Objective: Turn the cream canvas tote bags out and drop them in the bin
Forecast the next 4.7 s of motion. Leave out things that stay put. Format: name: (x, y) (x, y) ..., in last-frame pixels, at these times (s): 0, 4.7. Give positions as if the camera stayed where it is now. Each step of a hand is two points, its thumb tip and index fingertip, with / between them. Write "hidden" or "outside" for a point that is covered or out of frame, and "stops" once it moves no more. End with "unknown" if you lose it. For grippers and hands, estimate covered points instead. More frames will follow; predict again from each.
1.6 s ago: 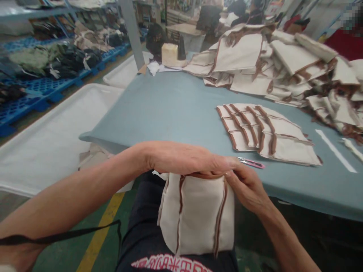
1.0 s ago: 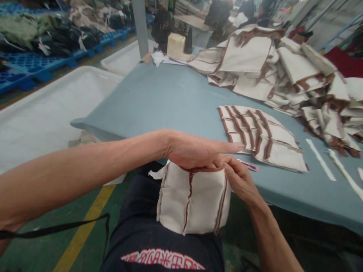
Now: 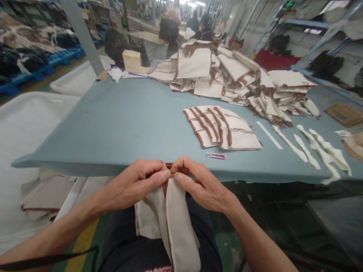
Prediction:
white fabric strip: (269, 134) (277, 123)
right hand: (174, 174)/(175, 181) (275, 121)/(271, 133)

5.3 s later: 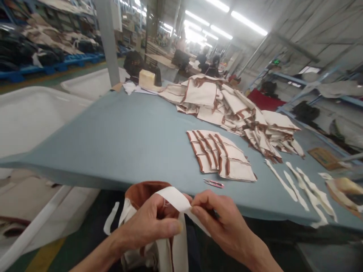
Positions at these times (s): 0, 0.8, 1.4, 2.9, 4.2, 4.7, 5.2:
cream canvas tote bag with brown trim: (156, 227) (147, 223) (161, 226) (132, 228) (144, 228) (142, 229) (139, 230)
white fabric strip: (181, 202) (172, 210) (177, 204) (148, 222) (157, 215) (154, 215) (155, 230)
left hand: (183, 224)/(185, 214) (171, 201)/(171, 219) (176, 211)/(165, 230) (137, 223)/(125, 233) (155, 197)/(129, 223) (152, 198)/(127, 223) (148, 195)/(132, 227)
right hand: (191, 206)/(192, 215) (181, 221)/(180, 218) (173, 200)/(172, 206) (148, 215)/(147, 227) (156, 209)/(157, 218) (149, 209)/(154, 210) (145, 206)/(153, 213)

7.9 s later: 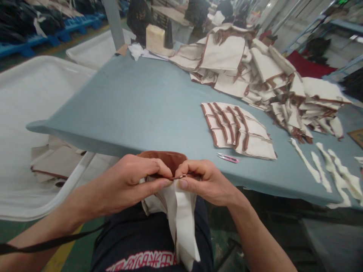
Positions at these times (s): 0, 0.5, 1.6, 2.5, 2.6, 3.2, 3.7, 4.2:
left hand: (167, 178)/(170, 185) (168, 182)/(162, 192) unknown

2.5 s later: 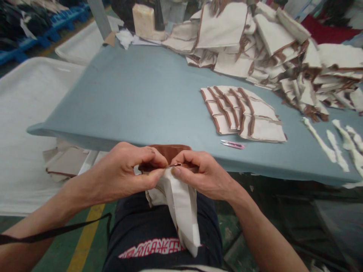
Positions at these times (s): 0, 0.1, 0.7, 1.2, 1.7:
left hand: (161, 169)/(165, 173) (163, 170)/(166, 174) (155, 159)/(152, 171) (162, 169)/(167, 170) (162, 170)/(158, 182)

